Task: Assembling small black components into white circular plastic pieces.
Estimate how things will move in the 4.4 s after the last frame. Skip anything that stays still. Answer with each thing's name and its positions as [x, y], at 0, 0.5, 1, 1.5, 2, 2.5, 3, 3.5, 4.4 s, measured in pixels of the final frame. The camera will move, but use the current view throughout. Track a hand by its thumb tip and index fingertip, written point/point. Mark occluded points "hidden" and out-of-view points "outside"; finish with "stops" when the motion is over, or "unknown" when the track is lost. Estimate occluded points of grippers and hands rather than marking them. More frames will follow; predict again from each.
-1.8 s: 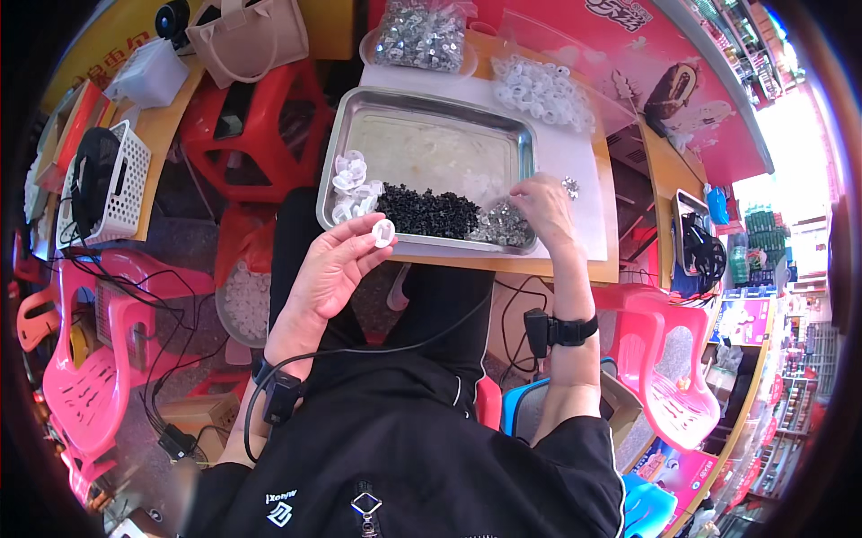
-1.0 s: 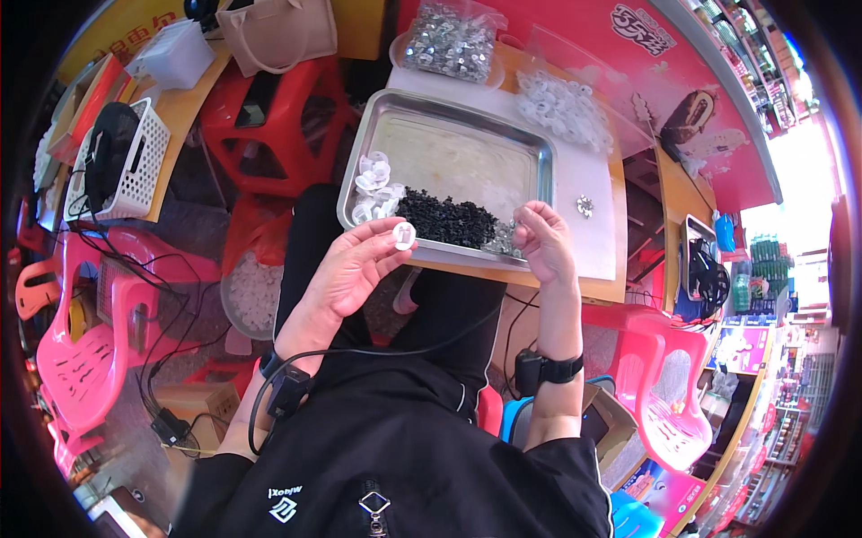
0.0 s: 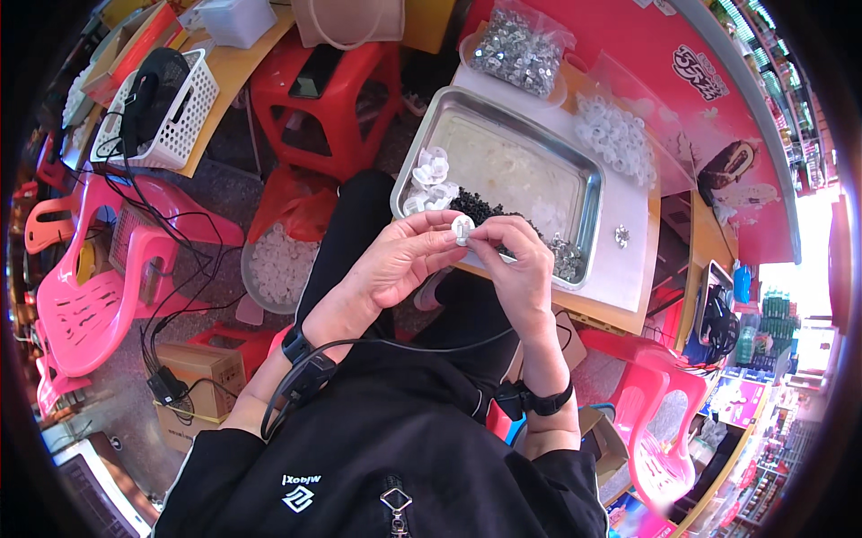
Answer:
white circular plastic piece: [462, 229] [456, 227] [453, 230] [462, 232] [456, 230] [460, 232] [457, 242] [454, 241] [456, 256]
small silver metal clip: [466, 231] [454, 228] hidden hidden hidden [458, 235] [469, 239] [479, 244] [464, 250]
left hand: [448, 230]/[457, 214] [439, 223]/[453, 216] [442, 225]/[453, 218] [445, 225]/[460, 219] [441, 231]/[451, 220] [442, 232]/[452, 219] [443, 247]/[450, 234] [445, 236]/[458, 227] [456, 236]/[461, 239]
right hand: [474, 243]/[479, 231] [466, 249]/[464, 234] [457, 254]/[457, 237] [466, 247]/[468, 231] [463, 260]/[461, 236] [465, 253]/[469, 240] [457, 255]/[463, 248] [485, 237]/[478, 239] [468, 253]/[473, 241]

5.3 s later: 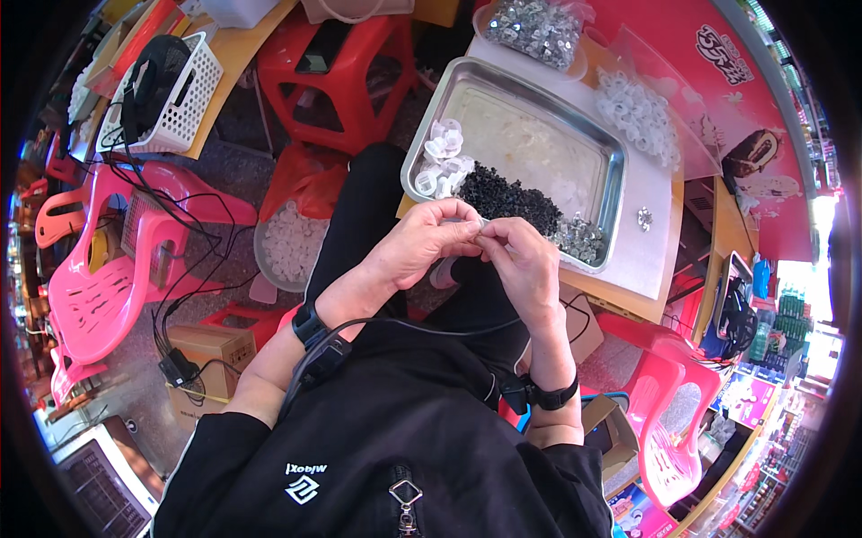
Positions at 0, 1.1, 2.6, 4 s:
white circular plastic piece: [481, 225] [473, 225] [464, 212] [443, 214]
small silver metal clip: hidden [473, 227] hidden [443, 216]
left hand: [472, 221]/[479, 224] [460, 217]/[478, 205] [448, 206]/[459, 202] [424, 195]/[445, 198]
right hand: [481, 239]/[485, 230] [482, 233]/[484, 223] [464, 240]/[464, 215] [506, 160]/[504, 152]

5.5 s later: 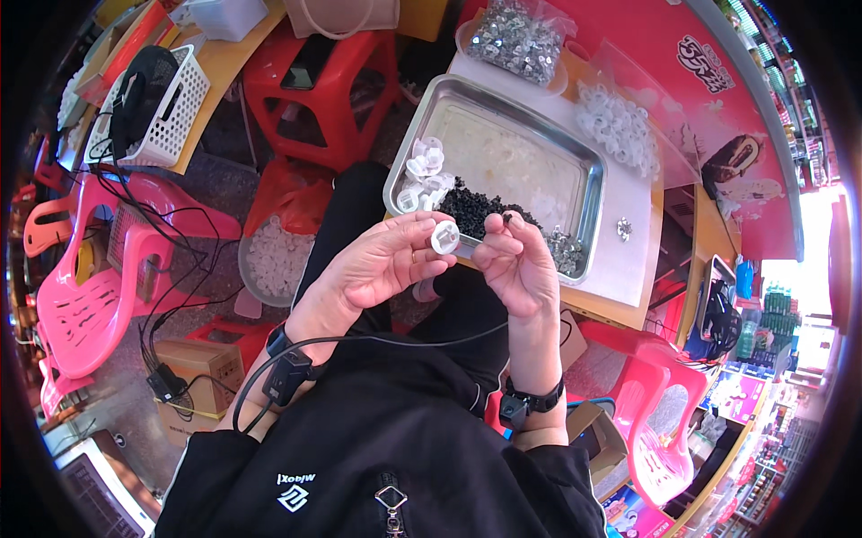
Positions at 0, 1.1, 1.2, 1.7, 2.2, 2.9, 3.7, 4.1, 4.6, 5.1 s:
white circular plastic piece: [446, 237] [452, 242] [453, 244] [450, 253] [448, 252] [443, 242] [449, 232] [461, 230] [469, 228] [653, 111]
small black component: [508, 218] [500, 228] [484, 236] [452, 246] [449, 245] [443, 235] hidden hidden hidden hidden
left hand: [424, 220]/[445, 218] [428, 231]/[450, 224] [431, 232]/[452, 226] [431, 234]/[454, 234] [431, 235]/[451, 235] [424, 226]/[445, 223] [438, 236]/[439, 228] [441, 239]/[442, 231] [450, 240]/[447, 233] [400, 201]/[410, 200]
right hand: [515, 214]/[506, 208] [507, 234]/[501, 221] [494, 241]/[491, 228] [465, 254]/[467, 240] [465, 250]/[466, 238] [460, 237]/[458, 228] [454, 239]/[460, 232] [465, 241]/[475, 241] [472, 240]/[482, 239] [658, 112]/[656, 110]

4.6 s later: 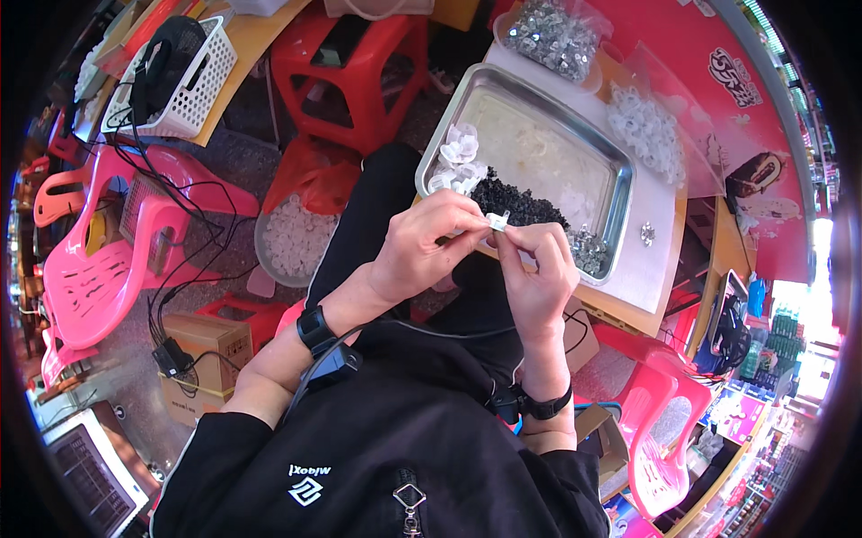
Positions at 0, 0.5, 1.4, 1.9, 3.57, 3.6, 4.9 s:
white circular plastic piece: [497, 221] [680, 119] hidden hidden hidden hidden hidden
white circular plastic piece: hidden hidden [483, 161] [483, 200] [478, 215] [477, 213] hidden
left hand: [477, 232]/[476, 224] [427, 189]/[437, 189] [417, 184]/[422, 176] [467, 194]/[471, 183] [464, 204]/[479, 195] [461, 202]/[476, 193] unknown
right hand: [499, 234]/[510, 233] [685, 120]/[682, 118] [491, 165]/[489, 161] [496, 210]/[492, 196] [566, 208]/[567, 204] [564, 205]/[565, 201] [574, 193]/[569, 180]

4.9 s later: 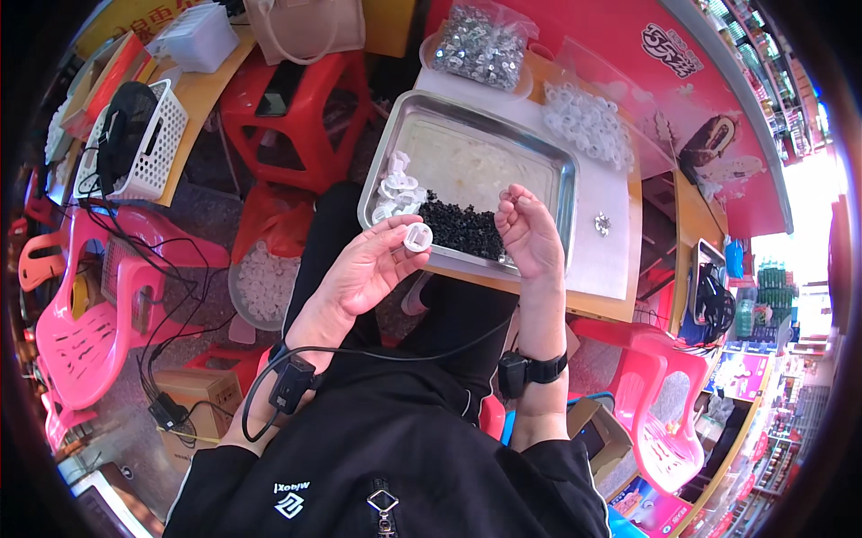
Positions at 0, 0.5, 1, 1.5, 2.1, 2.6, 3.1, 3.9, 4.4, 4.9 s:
white circular plastic piece: hidden [427, 239] [438, 247] [436, 253] [427, 248] [427, 250] [425, 249] [419, 246] [395, 234] [397, 234]
small silver metal clip: hidden [457, 226] [441, 243] [439, 247] [428, 248] hidden hidden hidden [395, 234] [397, 235]
right hand: [519, 197]/[512, 185] [464, 228]/[469, 203] [447, 250]/[449, 243] [450, 251]/[450, 241] [443, 252]/[443, 243] [438, 259]/[438, 251] [435, 258]/[436, 249] [422, 269]/[417, 248] [477, 216]/[478, 204] [521, 217]/[522, 211]

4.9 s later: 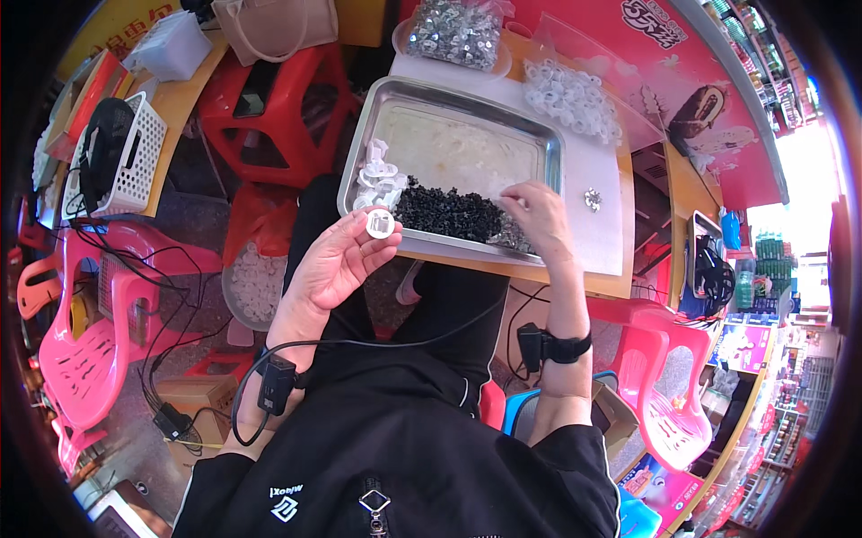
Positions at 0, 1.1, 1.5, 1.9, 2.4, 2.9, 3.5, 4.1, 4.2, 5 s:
white circular plastic piece: [380, 223] [401, 216] [415, 228] [414, 226] [412, 234] [411, 239] [410, 234] [411, 225] [412, 225] [422, 227]
small black component: hidden [489, 185] [469, 200] [458, 208] [413, 229] [411, 233] [409, 228] hidden hidden hidden
small silver metal clip: [380, 225] [401, 216] [415, 228] [414, 226] hidden hidden [409, 238] hidden hidden hidden
left hand: [358, 213]/[380, 209] [377, 202]/[403, 196] [395, 218]/[416, 208] [387, 212]/[410, 210] [390, 219]/[414, 218] [393, 223]/[415, 223] [387, 219]/[407, 219] [401, 233]/[400, 221] [401, 233]/[401, 223] [406, 241]/[401, 233]
right hand: [509, 198]/[510, 192] [491, 190]/[488, 182] [476, 204]/[471, 192] [460, 213]/[457, 205] [431, 241]/[423, 221] [430, 246]/[424, 224] [423, 226]/[420, 219] [419, 229]/[425, 221] [419, 230]/[427, 223] [426, 240]/[437, 235]

